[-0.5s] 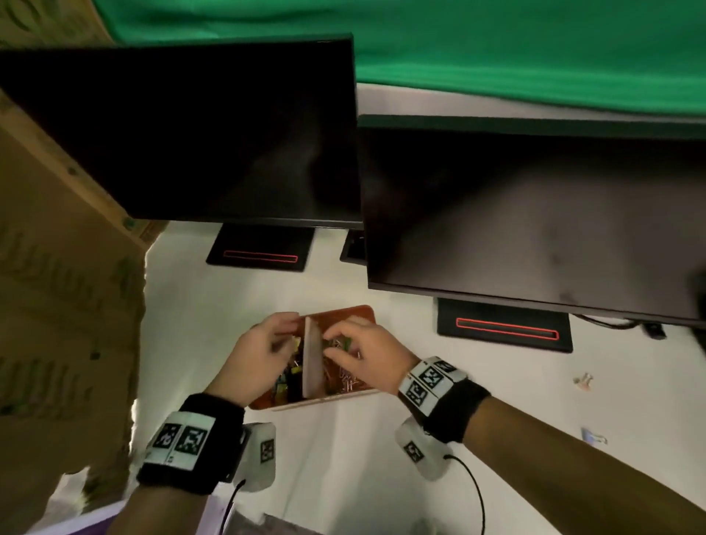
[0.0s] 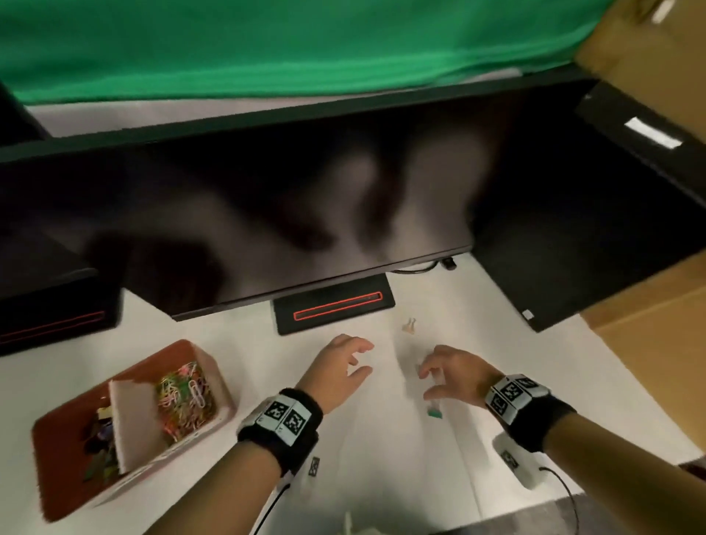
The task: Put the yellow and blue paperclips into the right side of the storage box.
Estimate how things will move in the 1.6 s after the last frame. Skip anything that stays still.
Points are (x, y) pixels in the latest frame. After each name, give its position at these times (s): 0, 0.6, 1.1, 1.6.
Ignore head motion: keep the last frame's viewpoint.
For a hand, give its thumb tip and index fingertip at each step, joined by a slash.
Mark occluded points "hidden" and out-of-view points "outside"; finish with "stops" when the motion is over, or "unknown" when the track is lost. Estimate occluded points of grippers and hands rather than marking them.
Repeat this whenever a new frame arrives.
light blue binder clip: (402, 372) (423, 363) (379, 358) (273, 413)
teal binder clip: (435, 411) (452, 397) (414, 325) (378, 367)
left hand: (369, 365)/(374, 345) (411, 374)/(414, 367) (367, 363)/(368, 356) (278, 416)/(285, 407)
right hand: (425, 400)/(422, 380) (454, 401)/(448, 399) (412, 334)/(404, 327) (371, 378)/(368, 376)

